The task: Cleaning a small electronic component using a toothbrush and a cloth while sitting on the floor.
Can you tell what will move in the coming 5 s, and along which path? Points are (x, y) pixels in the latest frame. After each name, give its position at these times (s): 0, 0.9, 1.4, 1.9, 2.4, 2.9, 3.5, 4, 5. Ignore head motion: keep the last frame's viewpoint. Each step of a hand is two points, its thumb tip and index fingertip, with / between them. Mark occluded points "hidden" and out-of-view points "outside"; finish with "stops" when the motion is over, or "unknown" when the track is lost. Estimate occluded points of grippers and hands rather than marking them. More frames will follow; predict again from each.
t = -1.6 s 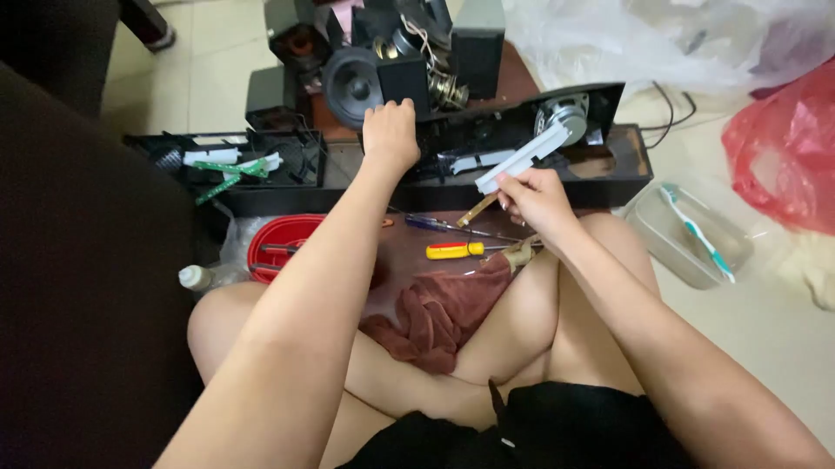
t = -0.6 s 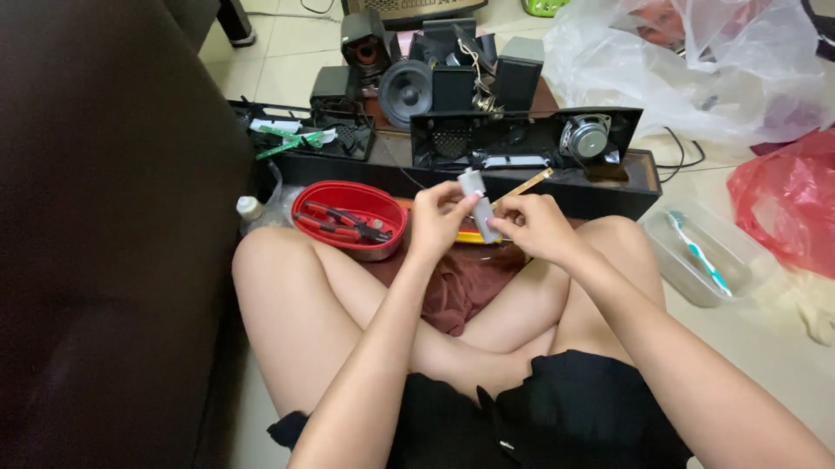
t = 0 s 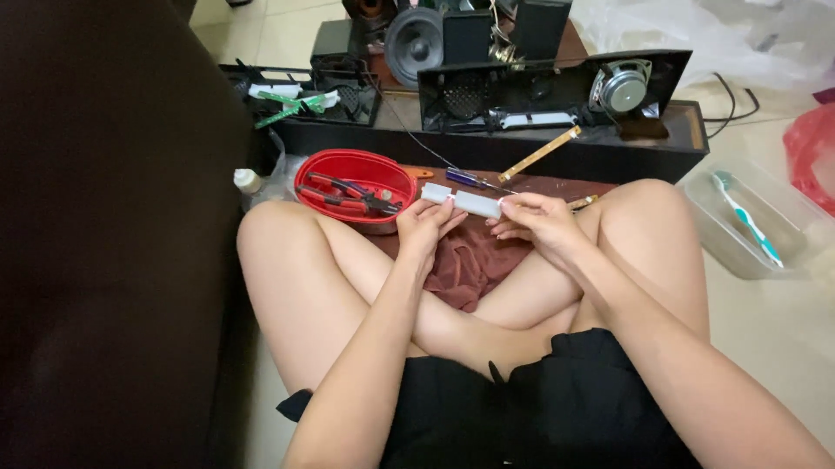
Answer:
white plastic strip cover: (462, 201) (488, 207) (493, 202) (490, 204) (490, 207) (495, 209) (495, 208) (487, 209) (429, 178)
brown cloth: (470, 264) (470, 264) (470, 264) (470, 264) (470, 264) (470, 264) (470, 264) (470, 264) (467, 235)
left hand: (451, 198)/(448, 198) (475, 213)/(467, 207) (477, 209)/(472, 207) (473, 209)/(470, 209) (473, 212)/(469, 211) (486, 214)/(478, 214) (474, 207)/(475, 218) (468, 204)/(467, 212) (421, 185)/(438, 196)
right hand: (501, 205)/(496, 204) (517, 196)/(515, 191) (516, 200)/(517, 196) (510, 200)/(511, 196) (509, 203)/(514, 195) (508, 207)/(513, 200) (505, 215)/(506, 190) (504, 218)/(510, 185) (475, 211)/(477, 208)

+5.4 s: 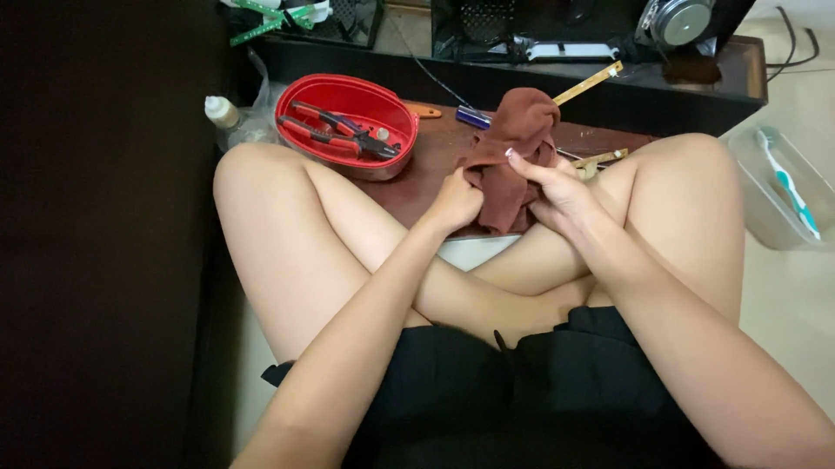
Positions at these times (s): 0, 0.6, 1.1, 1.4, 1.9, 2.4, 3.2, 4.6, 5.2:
white plastic strip cover: (459, 154) (486, 198) (489, 184) (491, 173) (488, 184) (481, 172) (470, 155) hidden hidden
brown cloth: (511, 156) (519, 163) (520, 166) (531, 163) (527, 167) (518, 170) (540, 154) (518, 164) (523, 163)
left hand: (480, 188)/(482, 174) (486, 179)/(488, 184) (487, 187)/(494, 198) (489, 179)/(489, 197) (490, 182)/(494, 195) (486, 181)/(486, 187) (442, 157)/(458, 175) (475, 180)/(477, 173) (492, 185)/(491, 179)
right hand: (503, 153)/(510, 139) (521, 130)/(524, 133) (502, 143)/(515, 149) (530, 119)/(535, 131) (519, 132)/(532, 137) (490, 146)/(509, 145) (558, 111)/(555, 118) (475, 156)/(508, 147) (495, 142)/(519, 138)

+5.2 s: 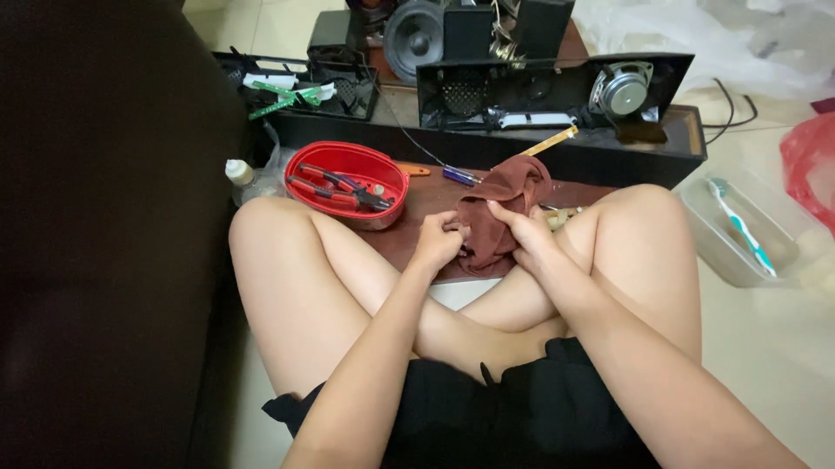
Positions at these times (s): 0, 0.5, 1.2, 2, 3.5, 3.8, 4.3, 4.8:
white plastic strip cover: hidden hidden (450, 189) (451, 231) (475, 230) (460, 238) (473, 234) (446, 196)
left hand: (476, 231)/(475, 227) (464, 232)/(472, 219) (448, 208)/(445, 204) (457, 232)/(462, 222) (474, 243)/(474, 232) (466, 236)/(468, 222) (479, 239)/(477, 226) (457, 213)/(447, 209)
right hand: (474, 194)/(496, 191) (486, 191)/(500, 188) (493, 184)/(506, 188) (461, 218)/(490, 203) (489, 197)/(525, 200) (455, 224)/(487, 202) (487, 206)/(516, 200) (506, 176)/(506, 182)

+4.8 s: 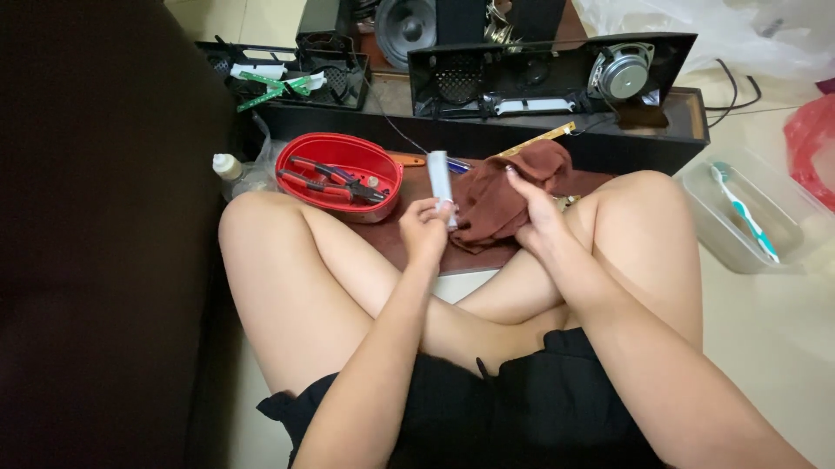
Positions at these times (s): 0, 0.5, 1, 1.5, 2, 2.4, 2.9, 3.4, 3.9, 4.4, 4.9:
white plastic strip cover: (441, 186) (474, 167) (447, 188) (436, 201) (443, 195) (466, 211) (476, 209) (470, 206) (469, 208) (435, 183) (481, 211)
brown cloth: (504, 195) (492, 208) (480, 220) (483, 212) (499, 193) (513, 190) (517, 186) (499, 205) (504, 199) (508, 186) (508, 192)
left hand: (452, 203)/(442, 200) (465, 222)/(468, 202) (444, 188)/(440, 185) (425, 186)/(417, 186) (447, 195)/(425, 185) (465, 203)/(468, 200) (471, 211)/(475, 228) (466, 210)/(473, 225) (467, 212)/(472, 228) (430, 196)/(434, 205) (484, 224)/(473, 225)
right hand: (501, 164)/(501, 170) (475, 204)/(499, 183) (464, 224)/(477, 197) (458, 210)/(483, 189) (482, 189)/(495, 168) (498, 178)/(517, 172) (514, 165)/(538, 177) (463, 197)/(495, 189) (463, 191)/(505, 185) (514, 163)/(531, 168) (495, 182)/(516, 174)

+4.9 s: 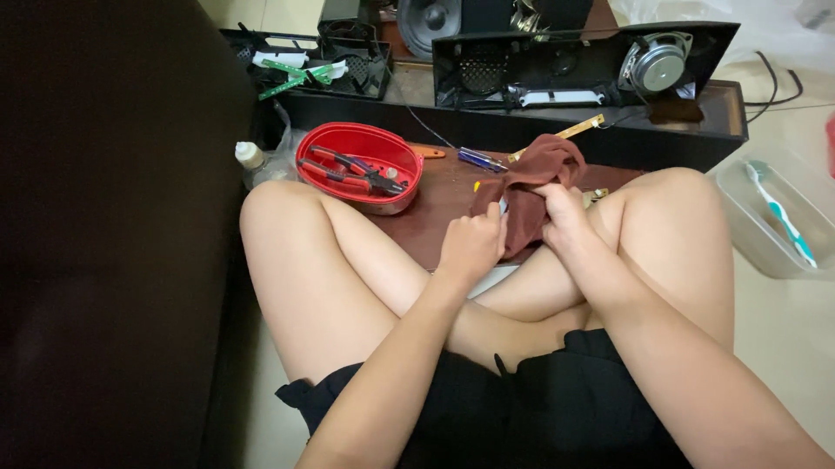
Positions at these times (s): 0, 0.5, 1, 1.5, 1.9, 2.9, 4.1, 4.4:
white plastic strip cover: (502, 207) (466, 174) (498, 221) (489, 223) (491, 220) (492, 219) (495, 219) (496, 213)
left hand: (505, 221)/(493, 221) (463, 191)/(459, 203) (498, 210)/(503, 223) (488, 204)/(495, 216) (490, 202)/(496, 213) (497, 201)/(502, 213) (497, 196)/(497, 214) (501, 196)/(495, 215)
right hand: (518, 178)/(539, 169) (540, 150)/(525, 155) (521, 168)/(549, 171) (492, 173)/(529, 177) (502, 173)/(538, 174) (512, 181)/(529, 172) (526, 185)/(540, 167) (536, 166)/(551, 166)

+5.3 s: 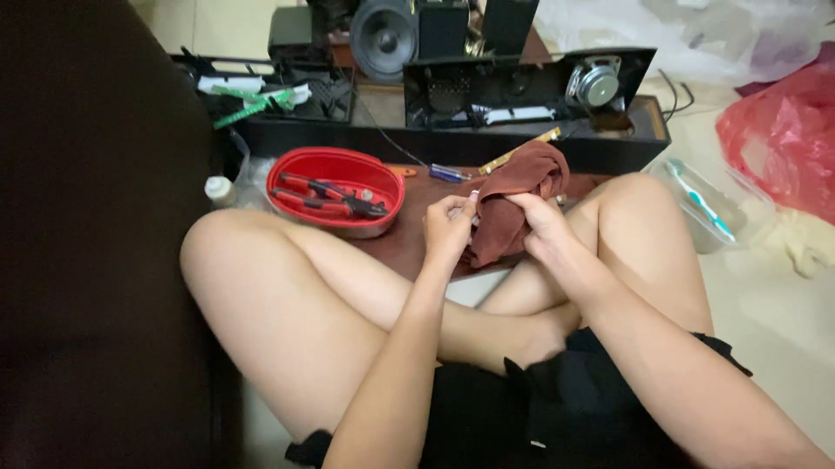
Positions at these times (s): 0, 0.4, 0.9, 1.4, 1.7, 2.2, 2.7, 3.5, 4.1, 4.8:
white plastic strip cover: (472, 208) (441, 161) (391, 165) (344, 148) (343, 159) (330, 161) (327, 156) (311, 169) (292, 157) (267, 146)
brown cloth: (514, 198) (481, 156) (431, 154) (380, 126) (372, 126) (359, 129) (356, 127) (345, 141) (332, 126) (306, 116)
left hand: (476, 198)/(476, 206) (440, 156)/(441, 165) (387, 160)/(391, 169) (346, 141)/(356, 142) (347, 150)/(357, 149) (331, 146)/(340, 149) (328, 142)/(337, 144) (306, 166)/(315, 165) (291, 155)/(296, 152) (265, 140)/(268, 143)
right hand: (495, 186)/(517, 175) (462, 143)/(483, 129) (406, 142)/(436, 137) (341, 121)/(376, 106) (342, 120)/(375, 108) (325, 118)/(360, 109) (307, 116)/(349, 106) (311, 142)/(349, 131) (298, 128)/(330, 118) (265, 113)/(310, 108)

